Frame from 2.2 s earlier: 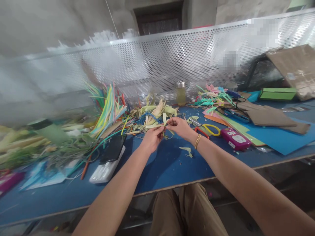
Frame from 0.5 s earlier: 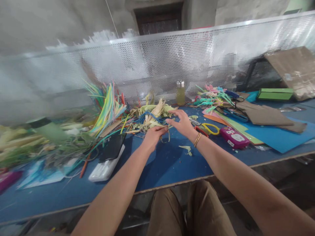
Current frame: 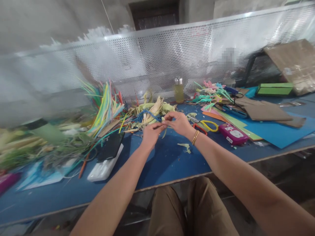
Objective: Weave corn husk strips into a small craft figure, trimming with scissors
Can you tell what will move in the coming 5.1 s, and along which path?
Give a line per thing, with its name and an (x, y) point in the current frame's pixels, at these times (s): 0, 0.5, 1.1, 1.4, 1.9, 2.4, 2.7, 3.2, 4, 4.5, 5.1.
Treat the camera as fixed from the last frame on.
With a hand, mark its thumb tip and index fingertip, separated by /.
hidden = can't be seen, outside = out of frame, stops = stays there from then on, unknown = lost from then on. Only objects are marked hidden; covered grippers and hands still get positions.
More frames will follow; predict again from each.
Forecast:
left hand: (168, 126)/(166, 125) (168, 129)/(166, 131) (165, 126)/(161, 128) (164, 125)/(161, 126) (165, 125)/(160, 126) (164, 127)/(160, 127) (164, 127)/(160, 127) (162, 123)/(160, 123) (164, 127)/(159, 128) (162, 126)/(159, 127) (162, 123)/(159, 122)
right hand: (162, 122)/(165, 123) (163, 121)/(166, 122) (164, 119)/(165, 124) (168, 122)/(169, 124) (163, 122)/(165, 122) (166, 118)/(169, 123) (168, 118)/(170, 123) (163, 120)/(165, 128) (166, 126)/(168, 128) (167, 125)/(169, 127) (159, 129)/(164, 131)

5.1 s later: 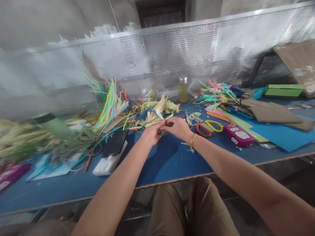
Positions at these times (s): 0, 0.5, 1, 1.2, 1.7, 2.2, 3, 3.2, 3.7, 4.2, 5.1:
woven corn husk strips: (163, 125) (165, 124) (163, 124) (163, 124) (166, 122) (168, 122) (169, 125) (170, 124) (167, 121) (165, 119) (163, 119)
left hand: (166, 121)/(163, 120) (169, 124)/(165, 125) (168, 122)/(163, 126) (168, 122)/(162, 127) (167, 121)/(165, 125) (170, 126)/(168, 122) (169, 126)/(169, 126) (170, 126)/(169, 124) (170, 126)/(169, 120) (165, 118)/(165, 121) (164, 119)/(160, 119)
right hand: (163, 127)/(168, 129) (168, 126)/(169, 130) (167, 128)/(169, 133) (167, 128)/(169, 133) (167, 122)/(166, 123) (168, 121)/(170, 121) (168, 116)/(172, 120) (169, 114)/(173, 119) (168, 119)/(170, 117) (167, 120)/(170, 117) (165, 125)/(163, 126)

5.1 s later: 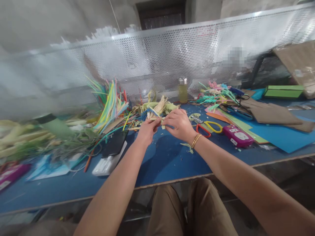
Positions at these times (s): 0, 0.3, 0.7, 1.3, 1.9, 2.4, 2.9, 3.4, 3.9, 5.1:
left hand: (163, 120)/(160, 120) (163, 120)/(161, 119) (164, 121)/(164, 120) (167, 122)/(163, 119) (166, 121)/(162, 118) (160, 123)/(157, 119) (164, 124)/(161, 120) (165, 125)/(163, 118) (165, 128)/(162, 119) (167, 120)/(163, 115)
right hand: (164, 126)/(162, 127) (166, 119)/(167, 121) (168, 119)/(171, 121) (167, 120)/(170, 121) (165, 119)/(168, 121) (164, 125)/(160, 126) (165, 122)/(168, 125) (164, 122)/(167, 122) (164, 125)/(163, 120) (165, 117)/(168, 122)

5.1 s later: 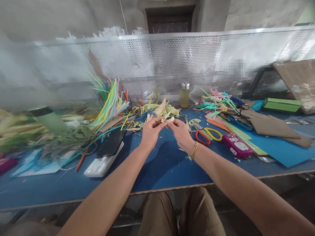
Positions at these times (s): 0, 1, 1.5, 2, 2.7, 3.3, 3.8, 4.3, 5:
left hand: (168, 124)/(164, 118) (164, 124)/(160, 124) (168, 127)/(166, 125) (165, 124)/(163, 121) (163, 122)/(161, 123) (164, 125)/(159, 124) (163, 123)/(162, 126) (164, 122)/(163, 125) (168, 125)/(167, 124)
right hand: (167, 121)/(169, 126) (166, 125)/(161, 126) (165, 124)/(168, 126) (166, 123)/(167, 124) (168, 123)/(168, 120) (165, 125)/(165, 126) (165, 125)/(165, 126) (165, 123)/(167, 128) (168, 124)/(168, 127)

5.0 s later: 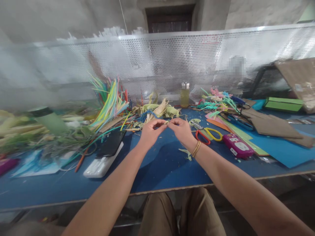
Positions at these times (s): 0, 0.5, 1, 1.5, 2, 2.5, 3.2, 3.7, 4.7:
woven corn husk strips: (167, 123) (166, 125) (165, 125) (164, 125) (167, 129) (167, 130) (162, 127) (165, 128) (166, 130)
left hand: (168, 125)/(167, 124) (167, 126)/(166, 124) (167, 126)/(164, 124) (163, 124)/(163, 124) (168, 129)/(165, 127) (170, 128)/(166, 129) (165, 127)/(162, 127) (168, 129)/(161, 125) (164, 127)/(158, 125)

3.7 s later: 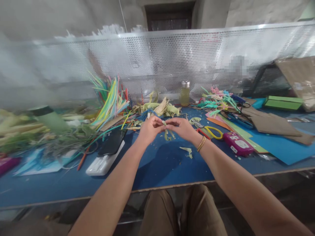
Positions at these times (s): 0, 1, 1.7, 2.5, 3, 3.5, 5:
left hand: (169, 128)/(162, 123) (165, 126)/(159, 123) (169, 130)/(166, 133) (161, 125)/(158, 129) (168, 131)/(167, 123) (169, 129)/(167, 126) (168, 127)/(165, 128)
right hand: (166, 127)/(164, 125) (166, 127)/(169, 127) (168, 124)/(169, 123) (168, 126)/(171, 127) (168, 126)/(168, 125) (170, 121)/(171, 127) (170, 120)/(170, 121)

